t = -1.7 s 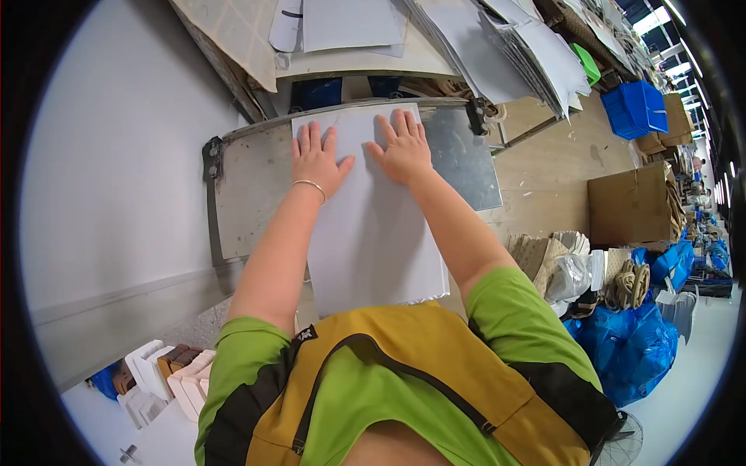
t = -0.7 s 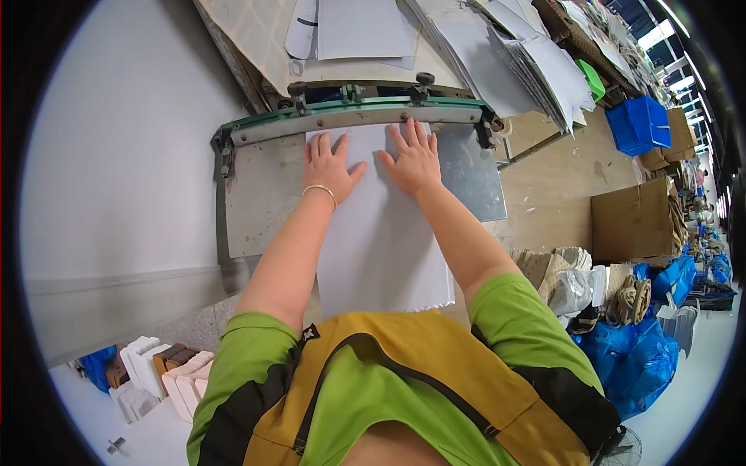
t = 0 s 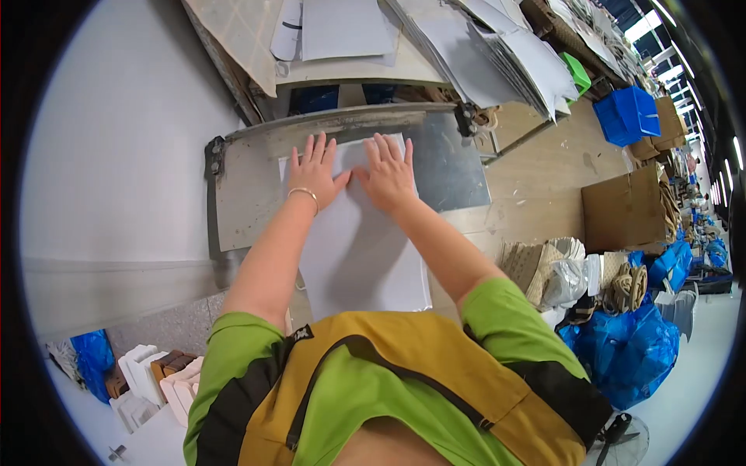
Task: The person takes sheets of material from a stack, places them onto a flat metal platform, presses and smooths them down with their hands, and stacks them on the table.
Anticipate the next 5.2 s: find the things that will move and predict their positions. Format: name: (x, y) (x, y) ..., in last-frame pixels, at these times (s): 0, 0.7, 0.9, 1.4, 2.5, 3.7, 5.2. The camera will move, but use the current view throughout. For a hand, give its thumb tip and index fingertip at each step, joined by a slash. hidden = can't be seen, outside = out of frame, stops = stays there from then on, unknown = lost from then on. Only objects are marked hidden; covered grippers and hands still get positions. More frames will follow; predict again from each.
white sheet of material: (357, 227) (378, 142) (460, 71) (531, 59) stops
white sheet of material: (344, 26) (344, 26) (344, 26) (348, 22) outside (372, 211) (370, 221)
left hand: (347, 175)/(332, 144) (380, 53)/(355, 40) outside (342, 57)/(336, 55) (328, 2)/outside (350, 158)/(335, 129) (341, 162)/(326, 133)
right hand: (357, 173)/(371, 141) (443, 154)/(440, 152) (519, 85)/(517, 94) (559, 47)/(564, 42) (391, 30)/(385, 30) (377, 150)/(387, 125) (375, 169)/(385, 142)

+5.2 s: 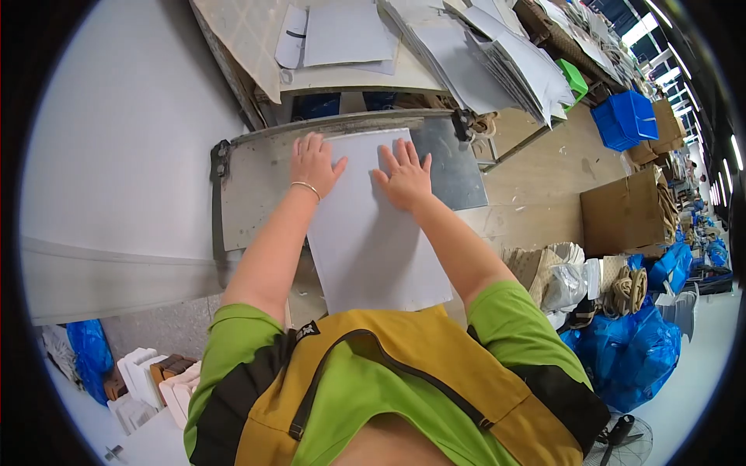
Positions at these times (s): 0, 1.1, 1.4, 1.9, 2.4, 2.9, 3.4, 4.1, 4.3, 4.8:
white sheet of material: (371, 224) (403, 168) (373, 200) (374, 210) (372, 209) (376, 208) (374, 211) (366, 225) (369, 226) (388, 154)
left hand: (343, 166)/(328, 137) (274, 159)/(284, 174) (344, 168)/(340, 146) unknown
right hand: (375, 172)/(385, 146) (399, 110)/(393, 109) (317, 236)/(312, 236) (375, 161)/(387, 138) (364, 152)/(375, 127) unknown

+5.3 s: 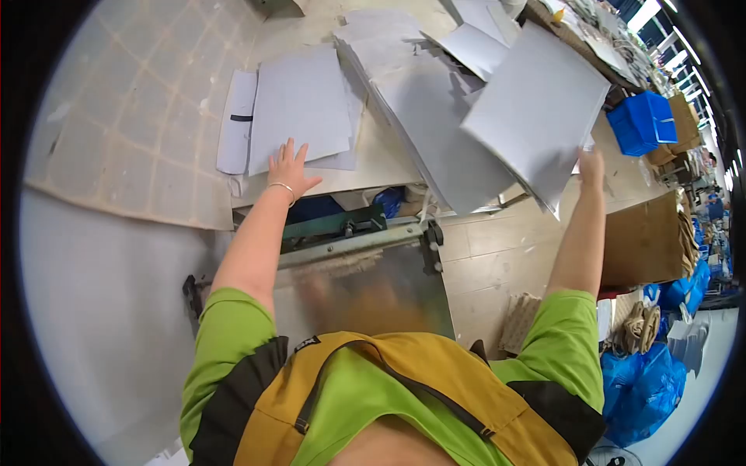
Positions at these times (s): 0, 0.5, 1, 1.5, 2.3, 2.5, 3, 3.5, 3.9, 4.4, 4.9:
white sheet of material: (539, 111) (537, 128) stops
white sheet of material: (298, 105) (303, 107) (301, 120) (260, 174) (349, 336) (347, 334) (347, 331) (346, 333) (351, 330) (344, 350) (339, 336)
left hand: (318, 175)/(304, 146) (284, 122)/(278, 128) (272, 135)/(267, 145) (244, 303)/(249, 291) (310, 325)/(293, 295) (309, 320)/(294, 290) (307, 311)/(289, 280) (306, 314)/(282, 286) unknown
right hand: (578, 145)/(584, 144) (346, 138)/(342, 116) (334, 188)/(325, 178) (348, 169)/(352, 159) (344, 315)/(346, 287) (335, 309)/(342, 278) (334, 295)/(342, 265) unknown

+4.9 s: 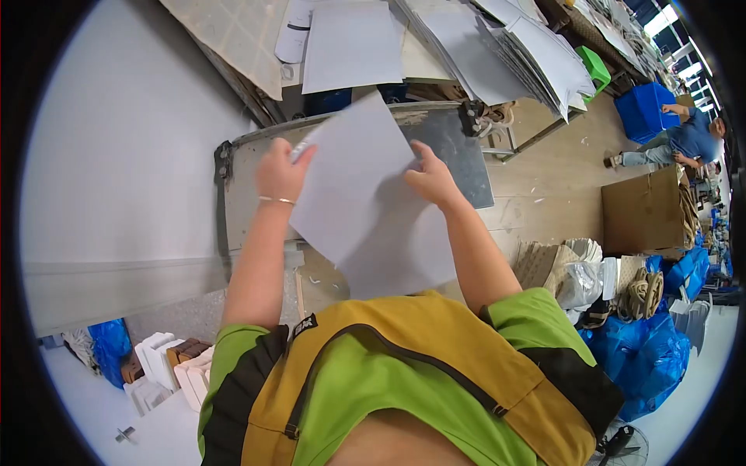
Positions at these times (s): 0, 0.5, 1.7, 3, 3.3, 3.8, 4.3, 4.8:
white sheet of material: (373, 198) (371, 191) (371, 208) (372, 217) (371, 207) (371, 193) (394, 162) (406, 88)
left hand: (317, 150)/(289, 149) (326, 165)/(316, 140) (359, 157)/(340, 130) (338, 166)/(318, 140) (332, 165)/(310, 137) (328, 153)/(312, 145) (339, 114)/(330, 119) outside
right hand: (403, 164)/(410, 141) (317, 232)/(315, 234) (364, 147)/(378, 119) (364, 164)/(382, 133) (378, 154)/(394, 125) (390, 131)/(402, 111) (454, 79)/(442, 86) (485, 143)/(475, 138)

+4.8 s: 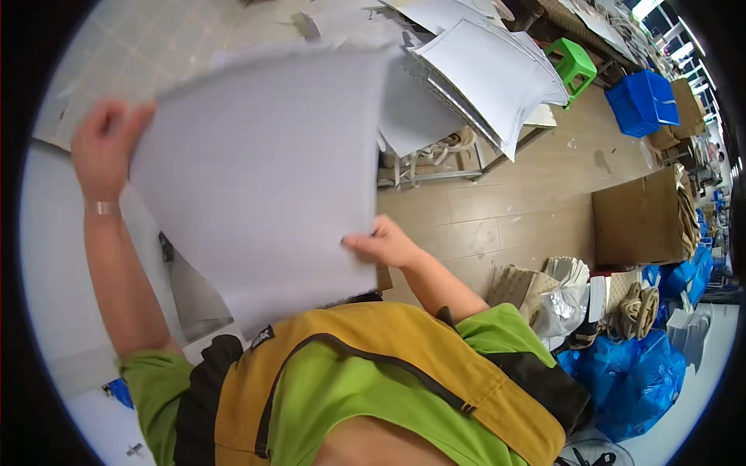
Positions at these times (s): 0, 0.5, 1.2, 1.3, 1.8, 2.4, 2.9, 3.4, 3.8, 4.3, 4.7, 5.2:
white sheet of material: (274, 181) (494, 60) (497, 70) stops
white sheet of material: (262, 49) (262, 49) (205, 32) (197, 55) (84, 140) (227, 281) (244, 313) (247, 306) (247, 311) (240, 312) (241, 311) (250, 305)
left hand: (134, 110)/(126, 119) (270, 162)/(265, 130) (214, 93)/(208, 101) (219, 104)/(215, 112) (88, 125)/(91, 117) (268, 300)/(274, 270) (247, 262)/(234, 236) (252, 246)/(236, 221) (251, 247)/(230, 219) (240, 240)/(219, 216) (240, 237)/(218, 217) (237, 257)/(227, 236)
right hand: (354, 239)/(350, 229) (531, 80)/(550, 78) (257, 130)/(258, 116) (246, 132)/(245, 121) (292, 126)/(292, 131) (257, 232)/(244, 205) (263, 253)/(268, 222) (262, 239)/(269, 208) stops

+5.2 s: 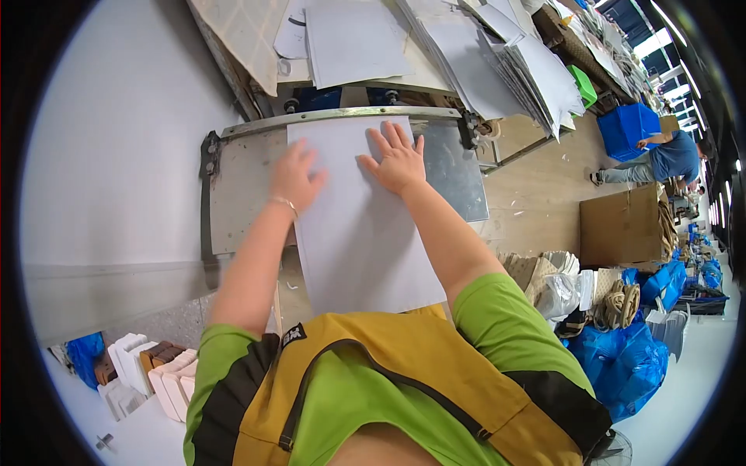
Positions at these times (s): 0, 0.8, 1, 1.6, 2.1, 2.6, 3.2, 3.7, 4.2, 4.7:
right hand: (362, 157)/(375, 129) (362, 162)/(374, 134) (364, 171)/(377, 143) (347, 163)/(367, 131) (405, 181)/(417, 158) (309, 236)/(305, 238) (368, 153)/(382, 125) (365, 145)/(378, 119) (372, 146)/(386, 129) (375, 144)/(387, 128)

